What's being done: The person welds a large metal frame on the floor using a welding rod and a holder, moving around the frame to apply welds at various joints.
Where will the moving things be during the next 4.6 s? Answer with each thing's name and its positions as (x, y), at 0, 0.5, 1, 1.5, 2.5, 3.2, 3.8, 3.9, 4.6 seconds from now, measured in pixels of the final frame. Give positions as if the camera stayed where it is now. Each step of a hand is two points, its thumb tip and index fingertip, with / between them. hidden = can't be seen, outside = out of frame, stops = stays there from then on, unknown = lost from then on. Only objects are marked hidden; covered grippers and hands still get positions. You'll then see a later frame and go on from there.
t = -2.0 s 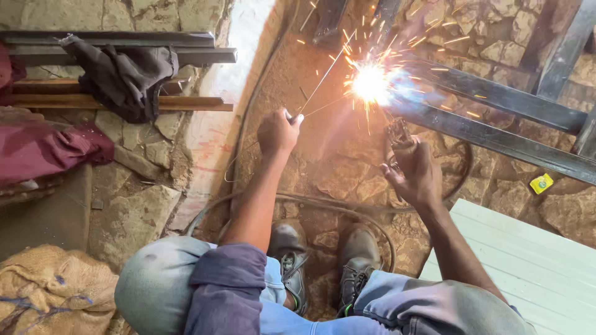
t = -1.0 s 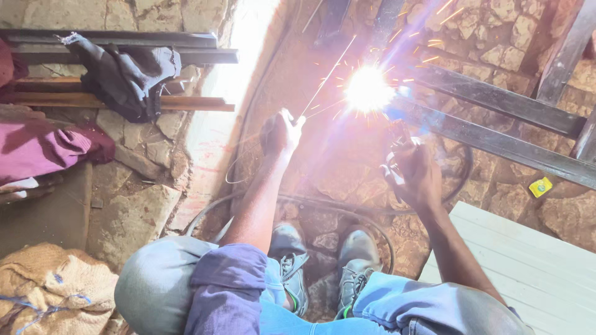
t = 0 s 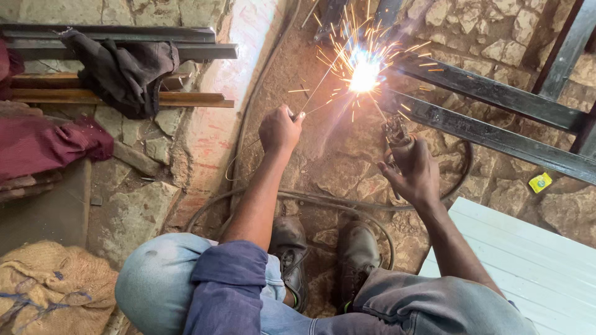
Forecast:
thin looped copper filler wire: (295, 117) (295, 117) (295, 118) (296, 119) (295, 117) (304, 111) stops
left hand: (301, 117)/(289, 121) (303, 116)/(288, 117) (299, 118)/(289, 122) (303, 116)/(288, 120) (304, 112)/(287, 114) (313, 109)/(298, 108) (310, 109)/(297, 104) (310, 110)/(297, 107) (315, 104)/(298, 99)
right hand: (382, 166)/(402, 141) (383, 165)/(413, 135) (380, 166)/(409, 137) (380, 167)/(403, 148) (377, 165)/(397, 144) (386, 165)/(416, 136) (384, 163)/(415, 133) (384, 163)/(415, 133) (384, 161)/(408, 137)

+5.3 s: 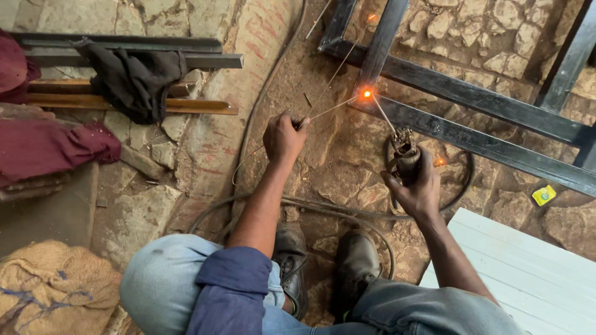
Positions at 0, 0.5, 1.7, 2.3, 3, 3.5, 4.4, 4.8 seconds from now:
black electrode holder with welding rod: (407, 159) (402, 159) (397, 158) (395, 157) (394, 159) (390, 159) stops
right hand: (384, 174)/(413, 145) (382, 175)/(411, 145) (375, 173)/(401, 151) (374, 177)/(402, 149) (371, 175)/(394, 152) (369, 177)/(395, 148) (369, 177)/(393, 149) (371, 180)/(382, 149)

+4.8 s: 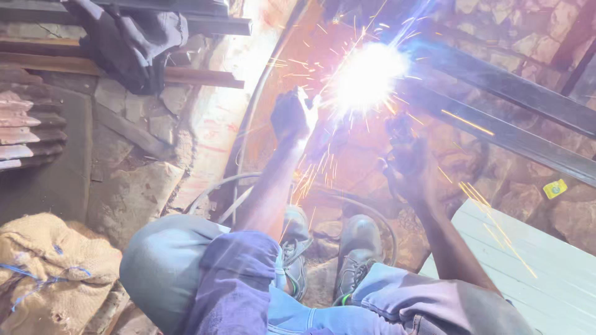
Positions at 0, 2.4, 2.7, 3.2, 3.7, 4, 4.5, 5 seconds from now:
black electrode holder with welding rod: (402, 144) (393, 159) (382, 160) (381, 156) (381, 152) (379, 156) stops
thin looped copper filler wire: (311, 102) hidden (260, 50) stops
right hand: (383, 165)/(397, 132) (383, 169)/(400, 144) (375, 168)/(387, 142) (374, 167)/(386, 139) (375, 168)/(389, 135) (372, 166)/(381, 139) (373, 164)/(384, 136) (371, 164)/(379, 141)

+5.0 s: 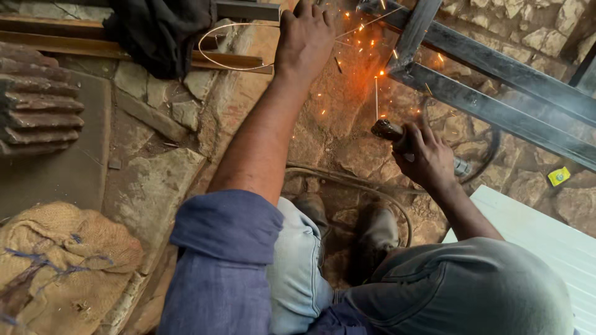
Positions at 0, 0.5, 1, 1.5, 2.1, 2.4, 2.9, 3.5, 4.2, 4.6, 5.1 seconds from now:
black electrode holder with welding rod: (403, 140) (406, 139) (403, 140) (404, 141) (418, 166) (413, 161) (420, 189) outside outside outside outside
thin looped copper filler wire: (291, 37) (290, 38) (291, 41) (291, 42) (285, 42) (288, 53) (291, 41) (328, 171) (478, 105) (567, 65) (554, 103)
left hand: (315, 31)/(313, 22) (313, 34)/(313, 27) (316, 34)/(312, 27) (315, 34)/(310, 25) (299, 42)/(293, 27) (293, 55)/(287, 44) (296, 52)/(287, 41) (331, 174)/(328, 174) (471, 141)/(470, 127) (576, 87)/(548, 52) (557, 112)/(550, 101)
right hand: (397, 150)/(407, 127) (399, 151)/(411, 121) (396, 147)/(407, 127) (394, 158)/(408, 129) (412, 176)/(421, 150) (415, 188)/(424, 157) (420, 217)/(430, 188) outside/(595, 176) outside outside outside

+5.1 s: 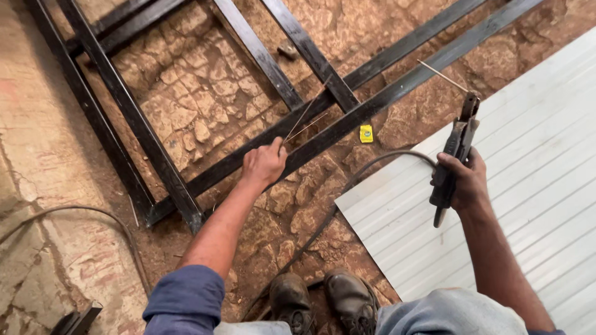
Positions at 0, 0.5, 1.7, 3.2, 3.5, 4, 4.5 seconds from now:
black electrode holder with welding rod: (453, 158) (430, 163) (403, 155) (401, 159) stops
thin looped copper filler wire: (277, 146) (291, 149) (284, 149) stops
left hand: (283, 149)/(278, 145) (301, 151)/(300, 147) (297, 149)/(298, 144) (294, 151)/(293, 142) (296, 150)/(296, 143) stops
right hand: (441, 155)/(450, 151) (408, 178)/(431, 157) (388, 183)/(416, 144) (386, 184)/(413, 147) (387, 184)/(414, 146) (386, 183)/(411, 145) (386, 183)/(408, 146)

